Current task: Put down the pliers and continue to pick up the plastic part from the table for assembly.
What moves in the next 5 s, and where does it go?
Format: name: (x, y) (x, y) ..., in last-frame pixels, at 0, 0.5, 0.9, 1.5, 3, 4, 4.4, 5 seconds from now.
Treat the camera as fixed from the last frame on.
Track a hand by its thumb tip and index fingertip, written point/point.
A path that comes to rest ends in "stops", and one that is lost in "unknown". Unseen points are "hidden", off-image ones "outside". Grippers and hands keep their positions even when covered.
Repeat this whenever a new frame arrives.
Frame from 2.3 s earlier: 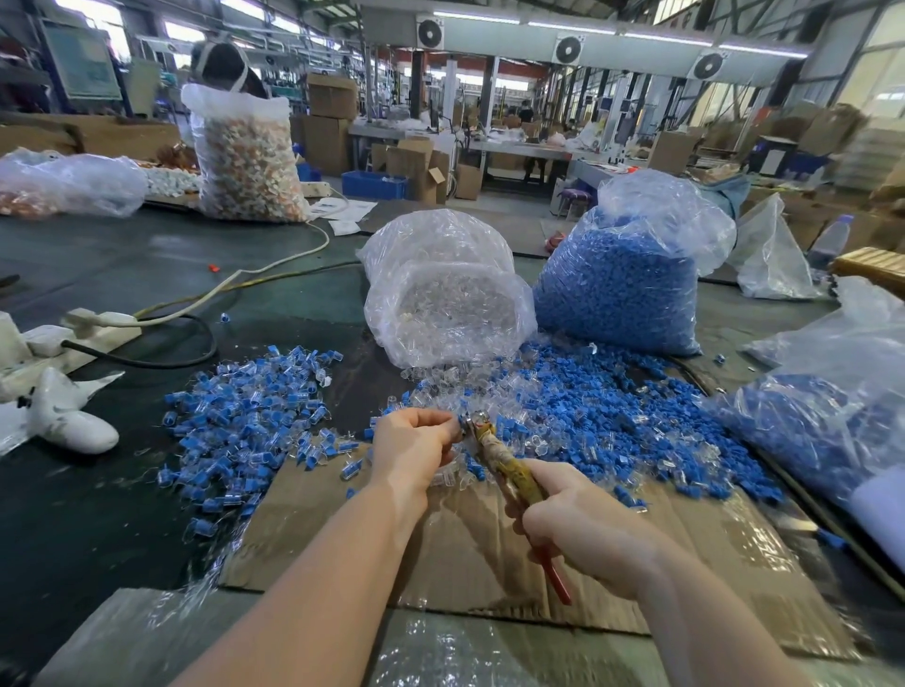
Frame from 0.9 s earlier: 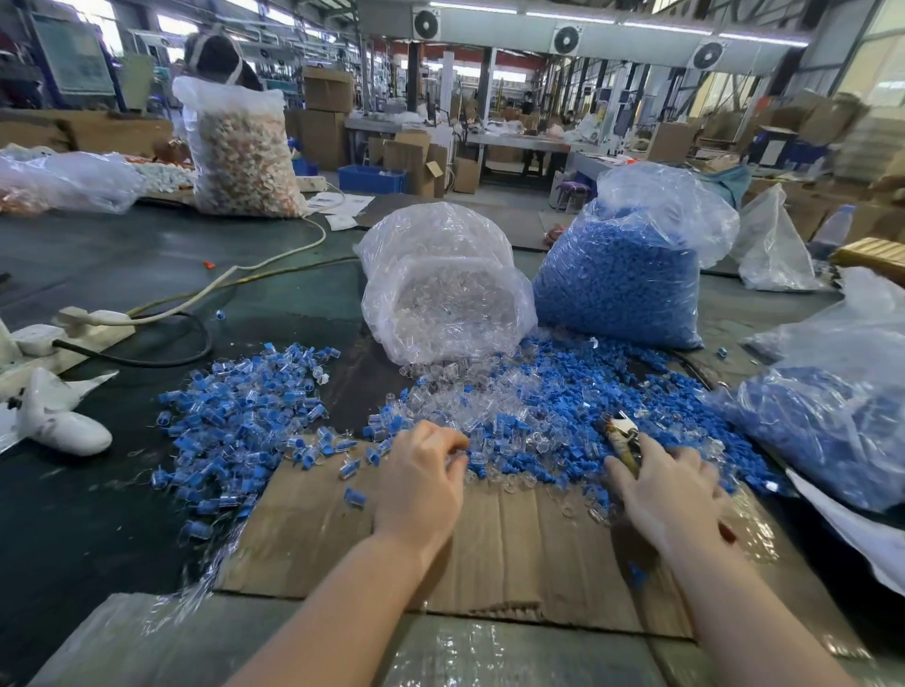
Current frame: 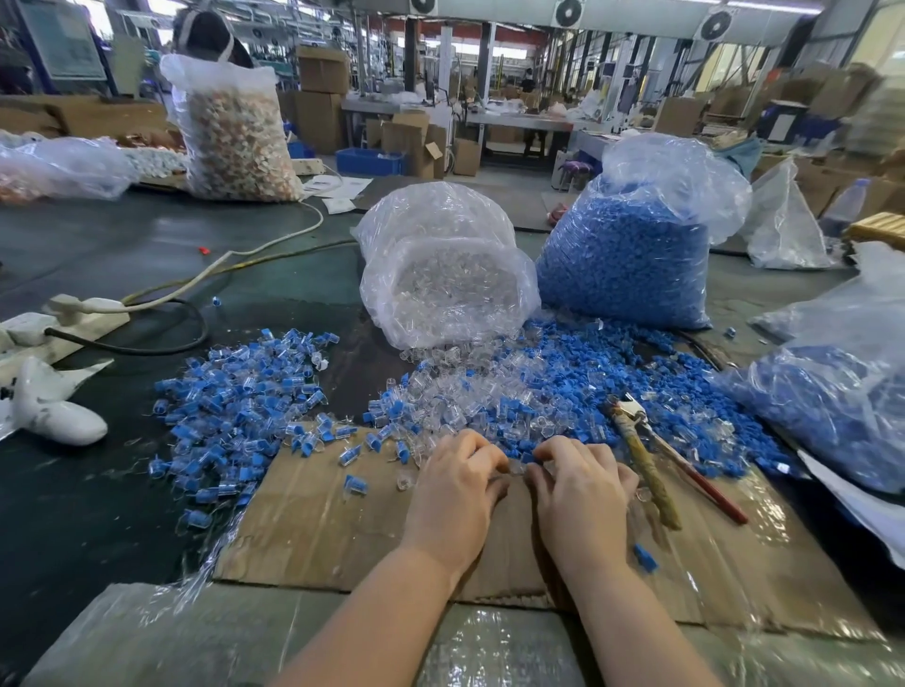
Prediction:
left hand: (512, 470)/(512, 456) (499, 459)/(502, 427) (484, 457)/(492, 444) (497, 469)/(504, 462) stops
right hand: (531, 473)/(536, 468) (534, 464)/(528, 450) (538, 469)/(541, 462) (528, 465)/(529, 466) (499, 478)/(495, 460) (492, 475)/(486, 457) (491, 477)/(493, 464) (493, 476)/(499, 458)

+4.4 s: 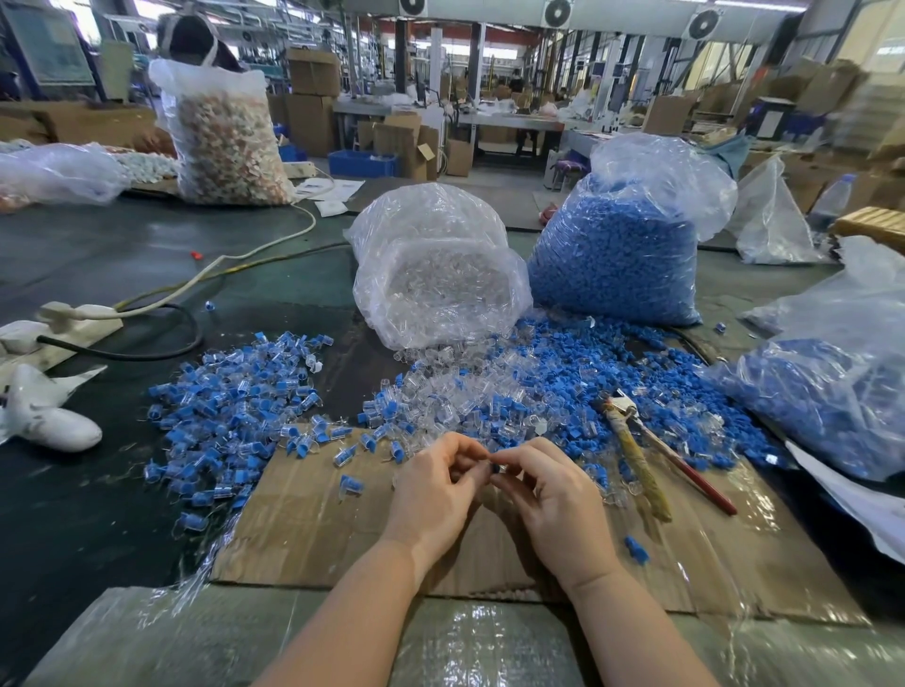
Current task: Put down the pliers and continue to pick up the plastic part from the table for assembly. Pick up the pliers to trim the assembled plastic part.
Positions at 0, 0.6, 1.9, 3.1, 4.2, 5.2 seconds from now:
pliers with yellow and red handles: (649, 452) (649, 452) (527, 436) (508, 452) (511, 459) (564, 427)
small blue and clear plastic part: (493, 466) (494, 465) (459, 392) (453, 398) (457, 400) hidden
left hand: (488, 463)/(495, 457) (488, 463)/(492, 457) (451, 396)/(454, 393) (443, 397)/(446, 393) (446, 398)/(449, 393) (359, 388)/(366, 386)
right hand: (485, 474)/(487, 461) (487, 473)/(493, 455) (526, 466)/(524, 462) (530, 508)/(509, 479) (537, 500)/(517, 490) (546, 469)/(545, 410)

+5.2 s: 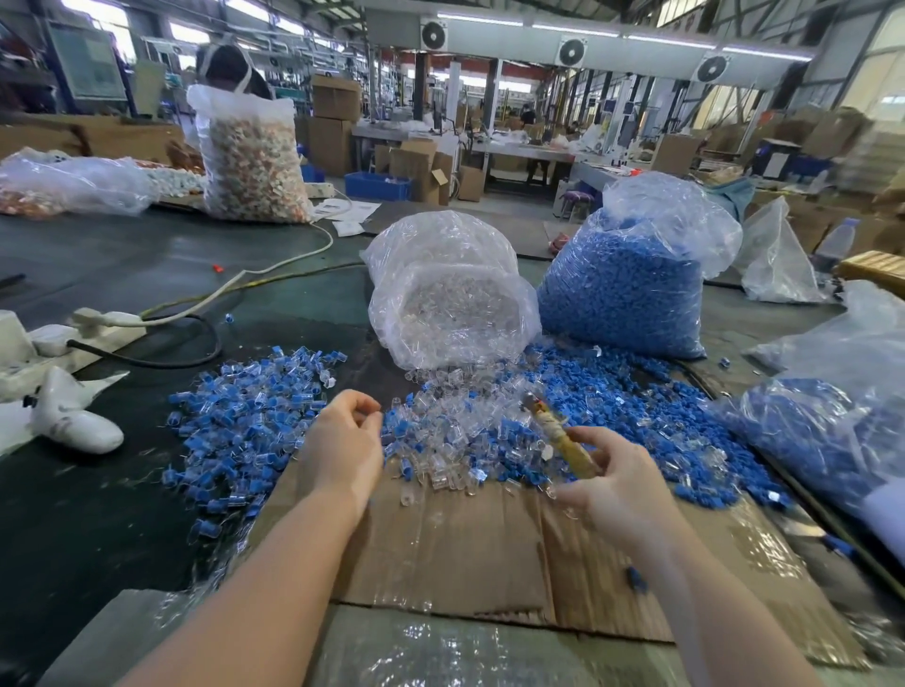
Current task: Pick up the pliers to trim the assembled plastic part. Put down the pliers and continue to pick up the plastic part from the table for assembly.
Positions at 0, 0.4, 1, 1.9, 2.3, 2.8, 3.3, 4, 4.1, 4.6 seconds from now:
pliers with yellow and red handles: (571, 453) (643, 476) stops
left hand: (373, 406)/(380, 404) (352, 419)/(353, 402) (482, 470)/(482, 451) (494, 488)/(495, 482) (492, 476)/(496, 470) (507, 487)/(511, 487) (493, 480)/(497, 484) (484, 474)/(490, 477) stops
right hand: (552, 494)/(552, 436) (604, 473)/(640, 452) (520, 469)/(531, 463) (518, 466)/(528, 466) (526, 477)/(532, 480) (530, 476)/(529, 466) (508, 486)/(514, 473) (497, 482)/(509, 496) (497, 485)/(511, 501) (494, 496)/(510, 508)

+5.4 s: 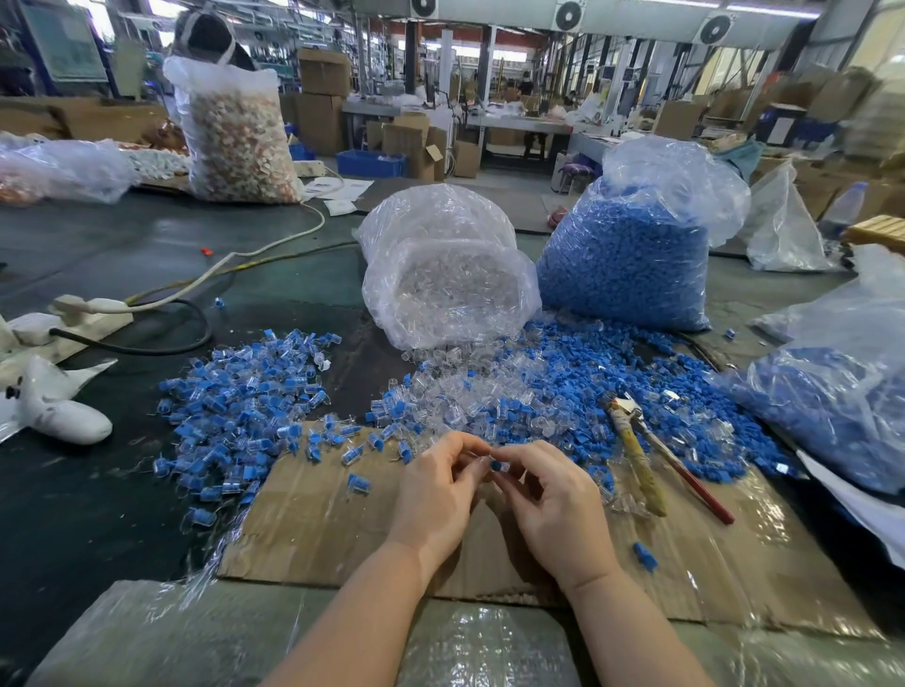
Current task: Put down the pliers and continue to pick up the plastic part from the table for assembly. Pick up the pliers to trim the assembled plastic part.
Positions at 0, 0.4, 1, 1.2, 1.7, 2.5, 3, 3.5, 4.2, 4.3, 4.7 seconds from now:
pliers with yellow and red handles: (652, 453) (652, 453) (643, 448) (644, 448) (556, 443) (507, 459) (507, 459) (512, 457) (518, 465) (515, 464) (559, 437)
small blue and clear plastic part: (495, 465) (496, 466) (492, 461) (492, 461) (473, 426) (449, 407) (450, 407) (457, 406) (460, 410) (457, 408) hidden
left hand: (488, 456)/(499, 452) (490, 461)/(499, 457) (490, 460)/(494, 456) (489, 460)/(495, 456) (465, 417)/(467, 413) (436, 397)/(442, 399) (439, 400)/(443, 404) (449, 400)/(452, 403) (446, 401)/(450, 402) (446, 399)/(450, 400) (387, 393)/(392, 392)
right hand: (490, 475)/(488, 453) (493, 475)/(488, 458) (616, 448)/(661, 446) (632, 467)/(658, 465) (553, 491)/(548, 474) (522, 505)/(501, 480) (527, 510)/(504, 483) (533, 493)/(514, 483) (538, 510)/(509, 492) (528, 515)/(497, 483) (540, 495)/(532, 435)

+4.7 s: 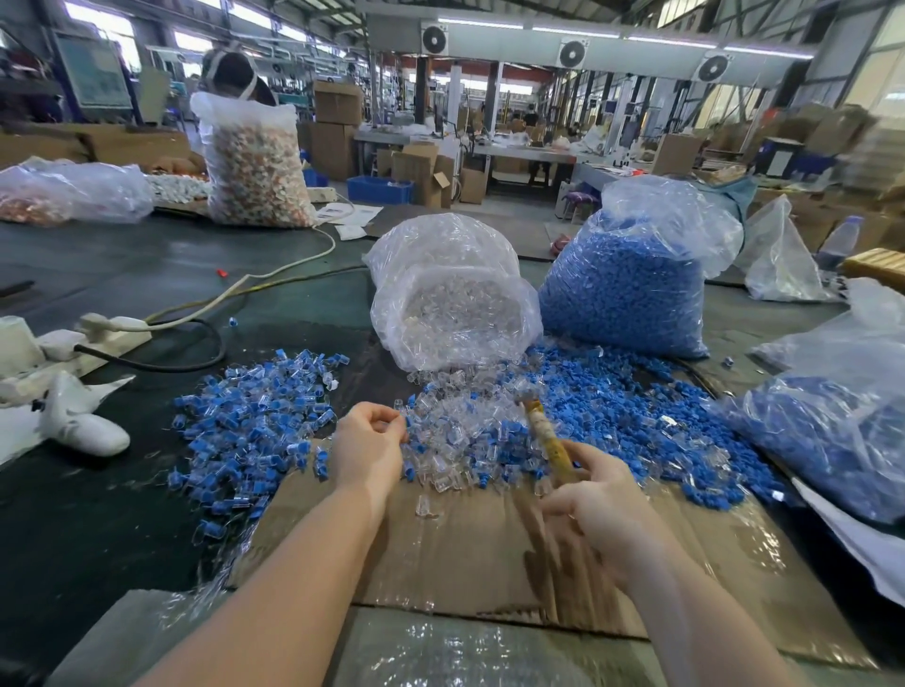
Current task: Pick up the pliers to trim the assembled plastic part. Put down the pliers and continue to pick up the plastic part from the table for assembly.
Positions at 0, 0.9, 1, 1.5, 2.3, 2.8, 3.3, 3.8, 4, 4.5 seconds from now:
pliers with yellow and red handles: (557, 459) (654, 480) stops
left hand: (394, 413)/(398, 412) (483, 462)/(487, 444) (486, 468)/(491, 451) (493, 477)/(492, 455) (445, 500)/(502, 475) (460, 486)/(485, 471) (500, 494)/(502, 461) (475, 469)/(480, 441) (462, 463)/(468, 442) (480, 475)/(491, 447)
right hand: (539, 515)/(532, 457) (588, 453)/(610, 426) (549, 460)/(555, 434) (511, 490)/(512, 490) (530, 513)/(517, 481) (524, 494)/(518, 484) (502, 484)/(506, 485) (543, 482)/(540, 468) (555, 483)/(549, 464) (528, 499)/(520, 494)

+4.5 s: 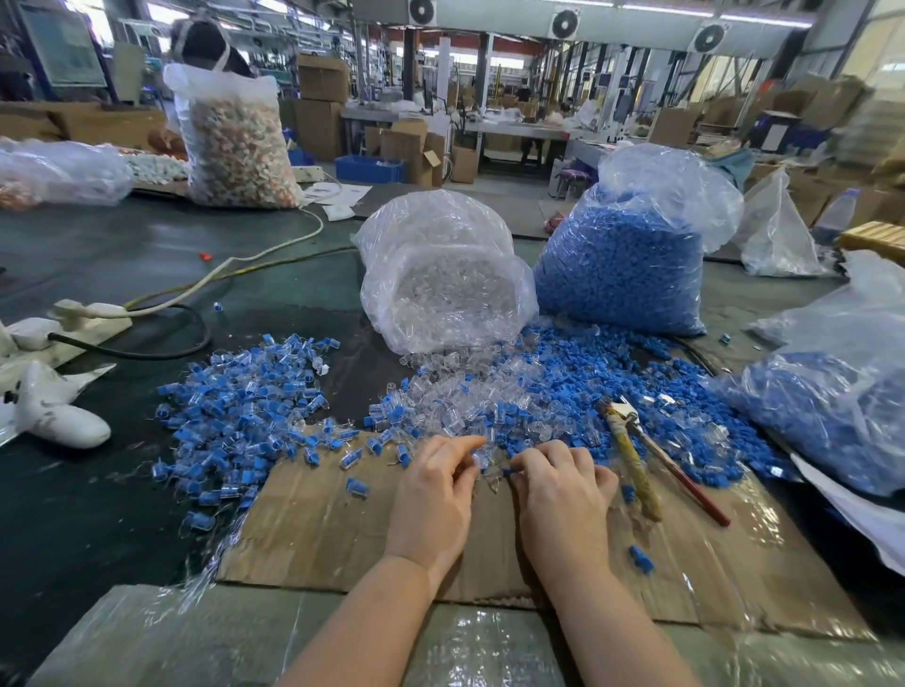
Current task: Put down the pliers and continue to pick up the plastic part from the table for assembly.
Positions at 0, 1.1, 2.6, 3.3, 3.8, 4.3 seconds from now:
pliers with yellow and red handles: (649, 458) (649, 458) (649, 458) (649, 458) (640, 452) (556, 433)
small blue and clear plastic part: hidden (498, 468) (491, 470) (489, 470) (487, 468) (467, 424)
left hand: (476, 458)/(487, 430) (477, 464)/(488, 465) (480, 463)/(491, 461) (484, 468)/(486, 463) (480, 470)/(484, 465) (459, 419)/(461, 418)
right hand: (526, 482)/(517, 477) (505, 474)/(513, 475) (476, 477)/(477, 459) (544, 438)/(558, 416) (626, 477)/(660, 462) (553, 469)/(555, 465)

